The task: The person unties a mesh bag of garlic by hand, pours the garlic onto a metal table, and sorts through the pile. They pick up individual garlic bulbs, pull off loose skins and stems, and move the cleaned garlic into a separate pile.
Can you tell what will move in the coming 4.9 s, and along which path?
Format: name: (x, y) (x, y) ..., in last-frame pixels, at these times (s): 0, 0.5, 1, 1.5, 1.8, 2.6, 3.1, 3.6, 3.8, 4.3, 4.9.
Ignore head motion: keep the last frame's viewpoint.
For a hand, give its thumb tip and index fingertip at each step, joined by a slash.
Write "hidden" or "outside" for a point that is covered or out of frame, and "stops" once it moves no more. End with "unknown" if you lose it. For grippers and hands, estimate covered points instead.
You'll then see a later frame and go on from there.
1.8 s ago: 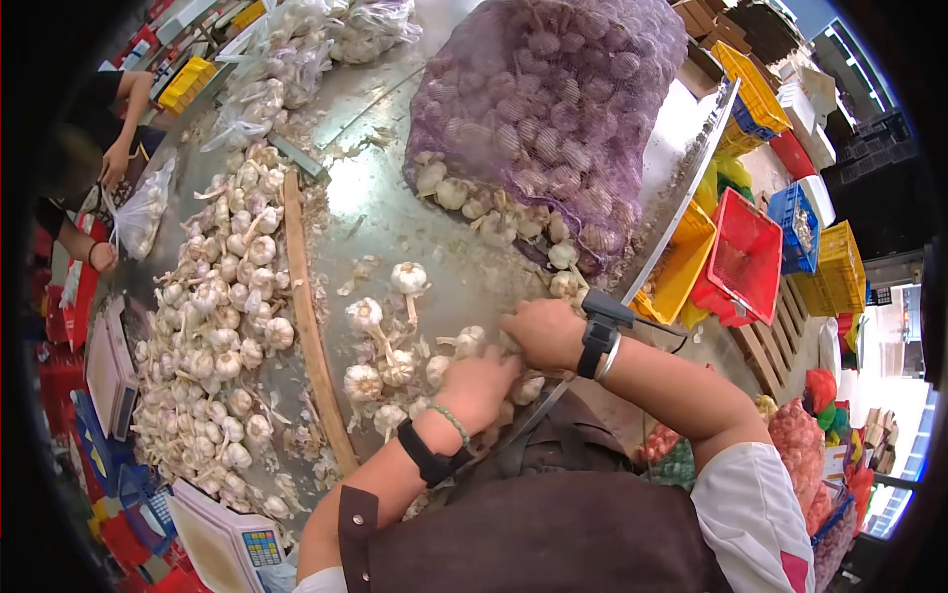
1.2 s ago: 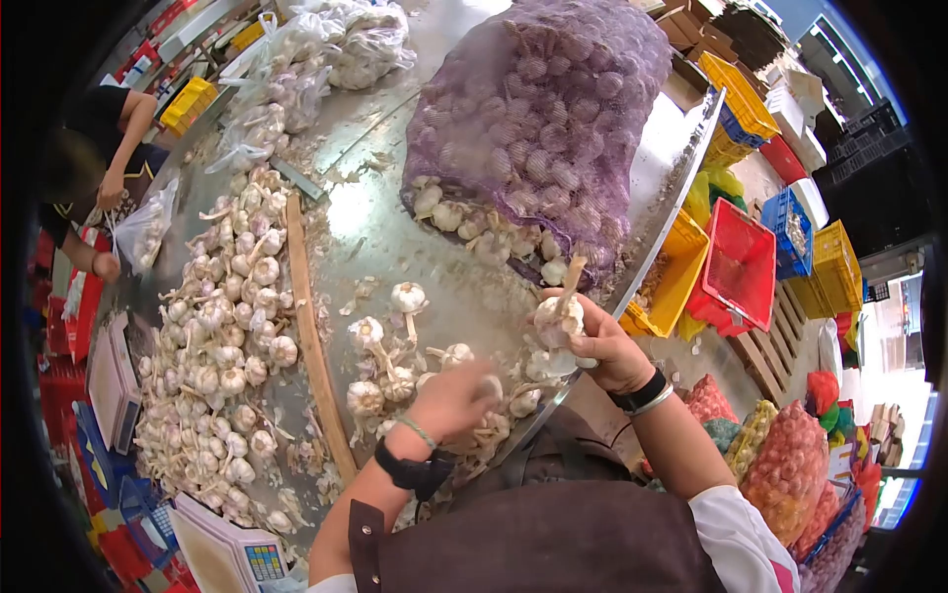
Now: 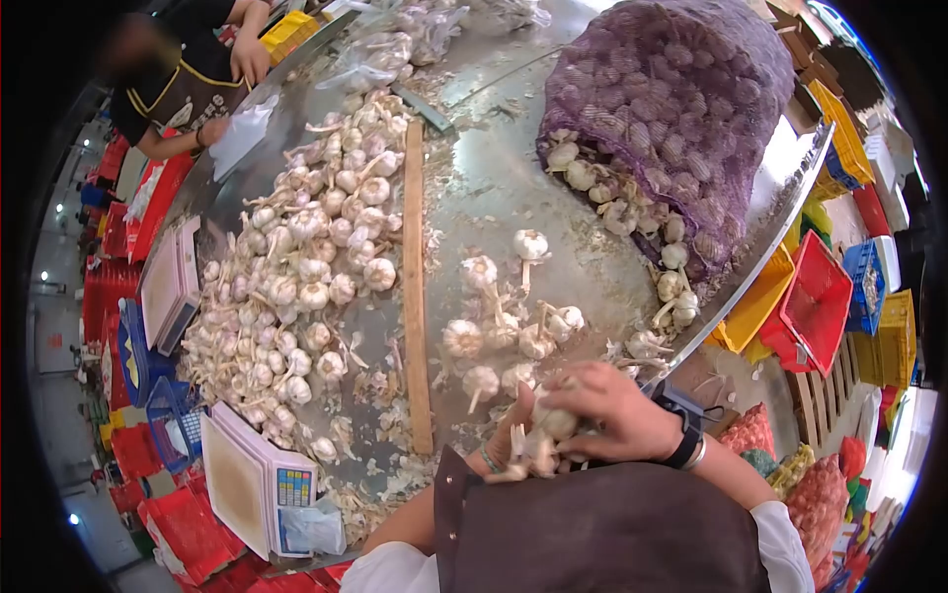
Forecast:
garlic bulb with long tan stem: (557, 415) (388, 321) hidden hidden hidden hidden hidden hidden hidden hidden hidden
large white garlic bulb: (441, 337) (352, 326) hidden hidden hidden hidden hidden hidden hidden hidden hidden
small pale garlic bulb: (480, 382) (480, 382) (485, 379) (446, 369) (486, 379) (418, 337) hidden hidden hidden hidden hidden
cream garlic bulb with stem: (644, 347) (644, 347) (621, 373) (624, 355) (652, 315) (393, 307) hidden hidden hidden hidden hidden
pinkish garlic bulb with stem: hidden hidden hidden hidden hidden hidden (668, 285) (667, 281) (669, 287) (675, 306) (649, 326)
left hand: (528, 404)/(584, 414) (310, 325)/(369, 287) (487, 406)/(491, 381) (438, 368)/(443, 350) (471, 375)/(487, 356) (373, 308)/(403, 293) (561, 430)/(577, 419) (486, 330)/(483, 311) (477, 339)/(473, 322) (581, 360)/(593, 336) (573, 327)/(567, 298)
right hand: (566, 447)/(546, 396) (653, 329)/(642, 302) (638, 383)/(635, 352) (632, 355)/(629, 350) (679, 304)/(645, 301) (658, 332)/(653, 305) (621, 363)/(609, 330) (677, 299)/(669, 285) (660, 312)/(656, 298) (693, 286)/(667, 280) (653, 341)/(644, 299)

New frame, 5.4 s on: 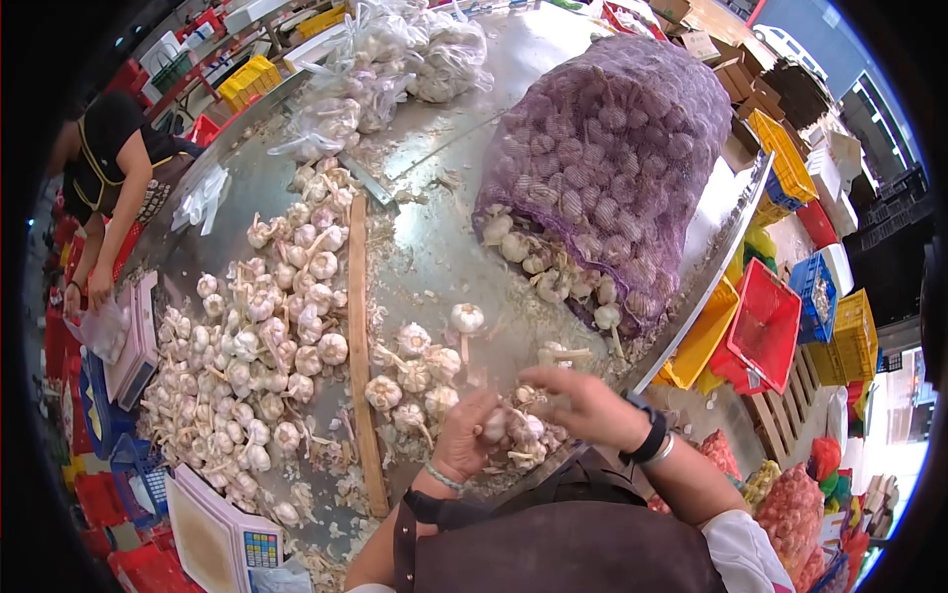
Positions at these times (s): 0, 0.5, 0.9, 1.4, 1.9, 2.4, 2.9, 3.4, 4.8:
white garlic bulb with straight stem: (467, 317) (475, 318) (482, 318) (491, 368) (511, 419) (363, 399) hidden hidden hidden
ivory garlic bulb with stem: (606, 316) (606, 316) (606, 316) (606, 316) (559, 358) (378, 440) hidden hidden hidden
long-stemmed garlic bulb: hidden hidden hidden (552, 358) (552, 358) (552, 358) (552, 358) (572, 362) (489, 428)
left hand: (490, 395)/(502, 396) (473, 337)/(482, 314) (475, 338)/(477, 308) (471, 383)/(489, 341) (495, 396)/(529, 398) (316, 399)/(369, 384) (378, 375)/(373, 360) (457, 425)/(444, 408) (504, 450)/(493, 408)
right hand: (539, 413)/(527, 372) (629, 262)/(627, 247) (599, 302)/(613, 277) (587, 323)/(599, 300) (560, 378)/(554, 338) (585, 353)/(575, 328) (596, 356)/(588, 334) (581, 351)/(561, 339) (535, 411)/(537, 420)

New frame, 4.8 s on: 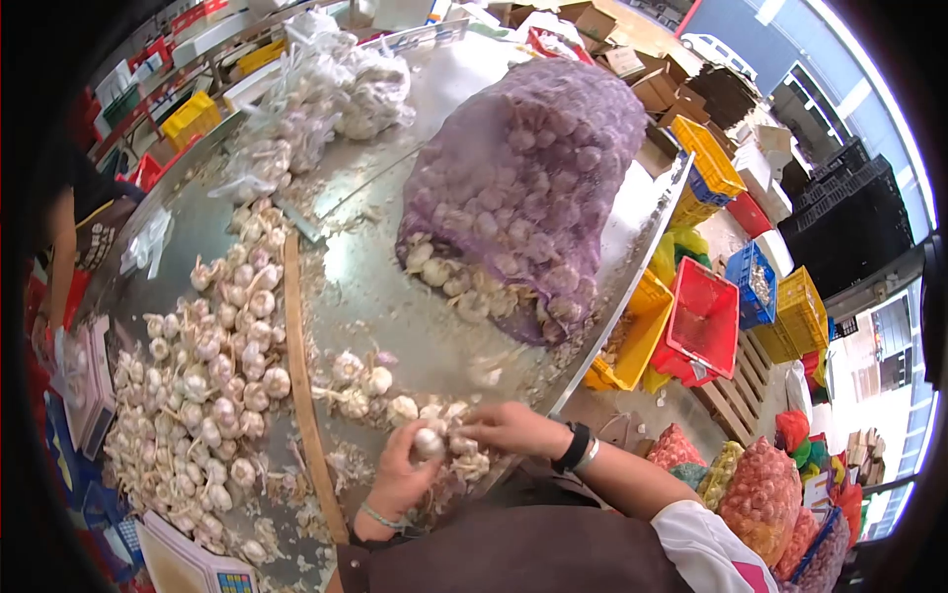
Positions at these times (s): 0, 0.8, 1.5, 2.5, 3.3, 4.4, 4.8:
purple mesh bag of garlic: (521, 193) (537, 157) (529, 156) (518, 180) stops
left hand: (444, 460)/(427, 421) (503, 262)/(496, 236) (458, 196)/(461, 176) (473, 270)/(462, 256) (452, 436)/(442, 393) (401, 377)/(384, 359) (406, 326)/(408, 318)
right hand: (465, 418)/(471, 428) (565, 232)/(560, 239) (500, 239)/(500, 234) (489, 269)/(495, 256) (508, 473)/(491, 433) (475, 280)/(483, 272) (442, 291)/(442, 285)

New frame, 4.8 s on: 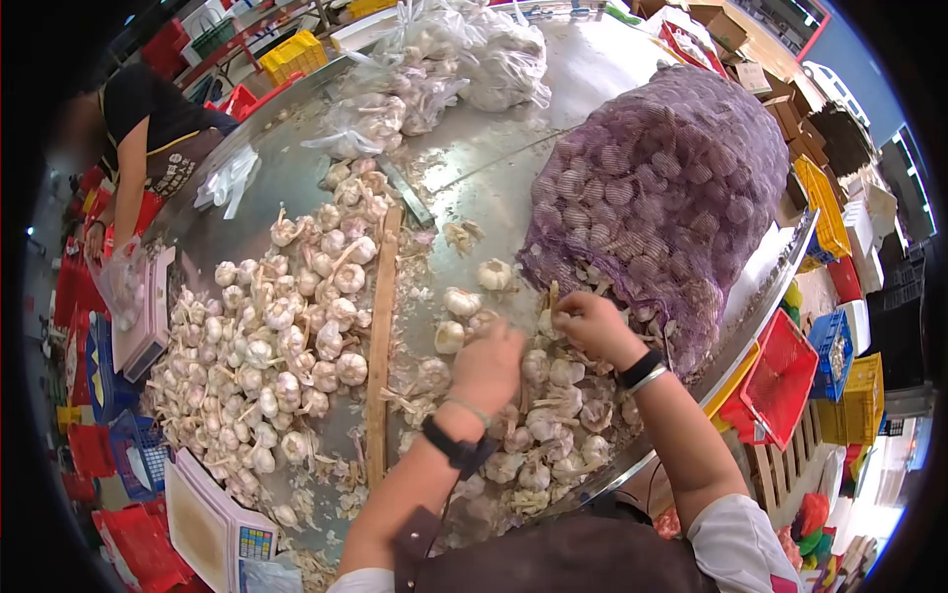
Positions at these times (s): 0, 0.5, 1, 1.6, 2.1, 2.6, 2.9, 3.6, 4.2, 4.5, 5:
round white garlic bulb: (486, 417) (492, 433) (447, 505) hidden hidden hidden hidden hidden hidden hidden hidden
garlic bulb with thick stalk: (551, 320) (563, 310) (455, 532) hidden hidden hidden hidden hidden hidden hidden hidden
ridged cream garlic bulb: (495, 274) (495, 274) (495, 274) (495, 274) (495, 274) (492, 271) (530, 307) (550, 443) (328, 442) hidden hidden
smooth cream garlic bulb: (449, 337) (449, 337) (449, 337) (449, 337) (454, 308) (410, 344) (431, 393) (496, 517) (364, 480) hidden hidden
left hand: (512, 352)/(515, 342) (498, 397)/(496, 370) (438, 484)/(476, 460) (346, 330)/(326, 312) (465, 326)/(451, 290) (422, 339)/(415, 322) (464, 356)/(468, 331) (510, 490)/(545, 483) (328, 450)/(353, 439) (215, 351)/(201, 342) (547, 432)/(544, 410)
right hand: (560, 322)/(560, 312) (566, 326)/(573, 303) (466, 518)/(427, 473) (482, 340)/(487, 316) (526, 269)/(519, 274) (487, 279)/(484, 257) (547, 275)/(510, 295) (551, 477)/(534, 428) (569, 473)/(564, 449) (630, 429)/(634, 410) (569, 376)/(568, 357)

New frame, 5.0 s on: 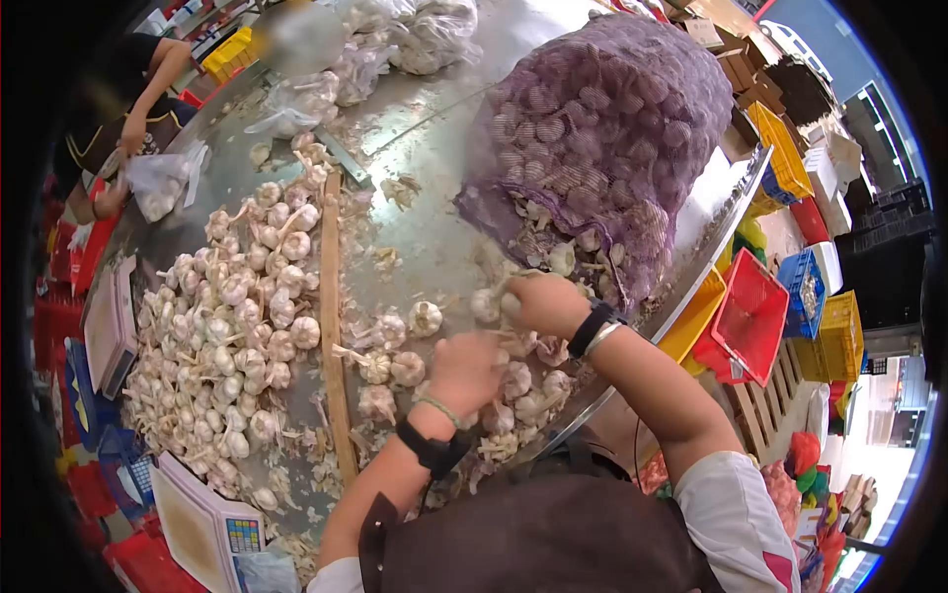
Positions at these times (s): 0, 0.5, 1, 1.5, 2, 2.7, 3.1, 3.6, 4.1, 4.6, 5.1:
greenish white garlic bulb: (511, 302) (617, 313) (627, 349) (583, 383) (478, 451) (460, 473) (437, 462) hidden hidden hidden hidden
plump white garlic bulb: hidden hidden hidden (500, 366) (500, 366) (500, 366) (498, 363) (469, 383) (468, 442) (442, 455) (354, 435)
left hand: (502, 368)/(496, 345) (467, 333)/(457, 326) (523, 331)/(527, 304) (430, 420)/(451, 394) (473, 462)/(470, 424) (465, 486)/(461, 457) (444, 470)/(435, 448) (410, 445)/(395, 410) (478, 471)/(465, 422) (453, 484)/(456, 435) (320, 417)/(376, 428)
right hand: (517, 308)/(514, 291) (646, 279)/(616, 294) (609, 350)/(603, 342) (584, 357)/(569, 363) (500, 466)/(483, 439) (484, 470)/(467, 455) (486, 416)/(490, 388) (490, 403)/(471, 373) (491, 464)/(473, 425) (472, 455)/(481, 398) (508, 388)/(503, 344)

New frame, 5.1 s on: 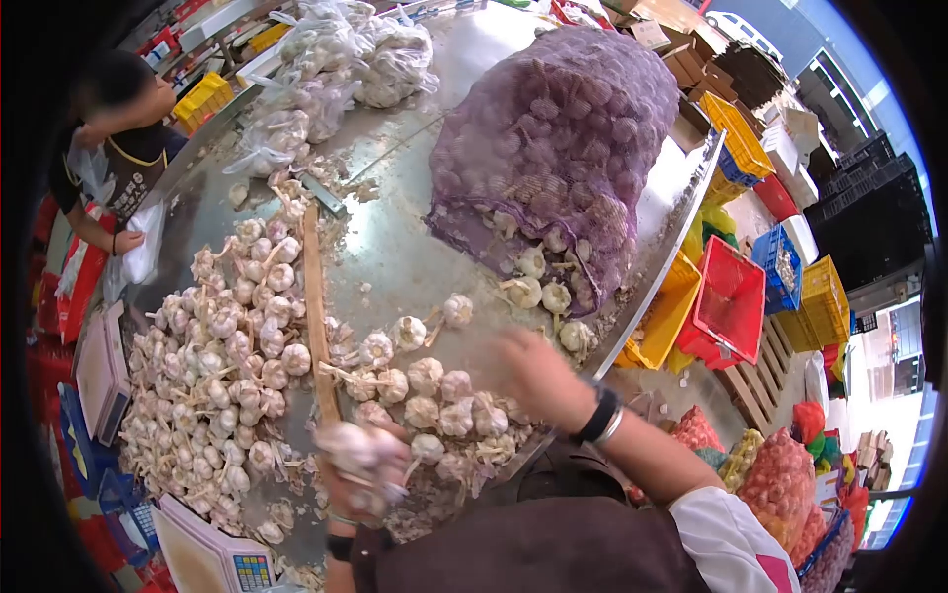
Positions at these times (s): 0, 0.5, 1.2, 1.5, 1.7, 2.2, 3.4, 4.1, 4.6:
cream garlic bulb: (523, 292) (534, 315) (529, 297) (527, 290) (512, 309) (306, 365) hidden hidden hidden
handful of garlic bulbs: hidden hidden hidden hidden hidden (480, 424) (443, 461) (475, 441) (747, 266)
left hand: (318, 428)/(373, 432) (332, 338)/(318, 321) (428, 371)/(418, 345) (427, 372)/(423, 359) (435, 359)/(461, 352) (272, 345)/(300, 343) (451, 478)/(428, 451) (447, 433)/(434, 410) (740, 282)/(725, 259)
right hand: (496, 381)/(485, 339) (532, 324)/(523, 309) (527, 303)/(522, 290) (529, 298)/(525, 283) (525, 309)/(497, 292) (498, 334)/(496, 299) (455, 490)/(447, 436) (465, 443)/(464, 401) (727, 289)/(714, 278)

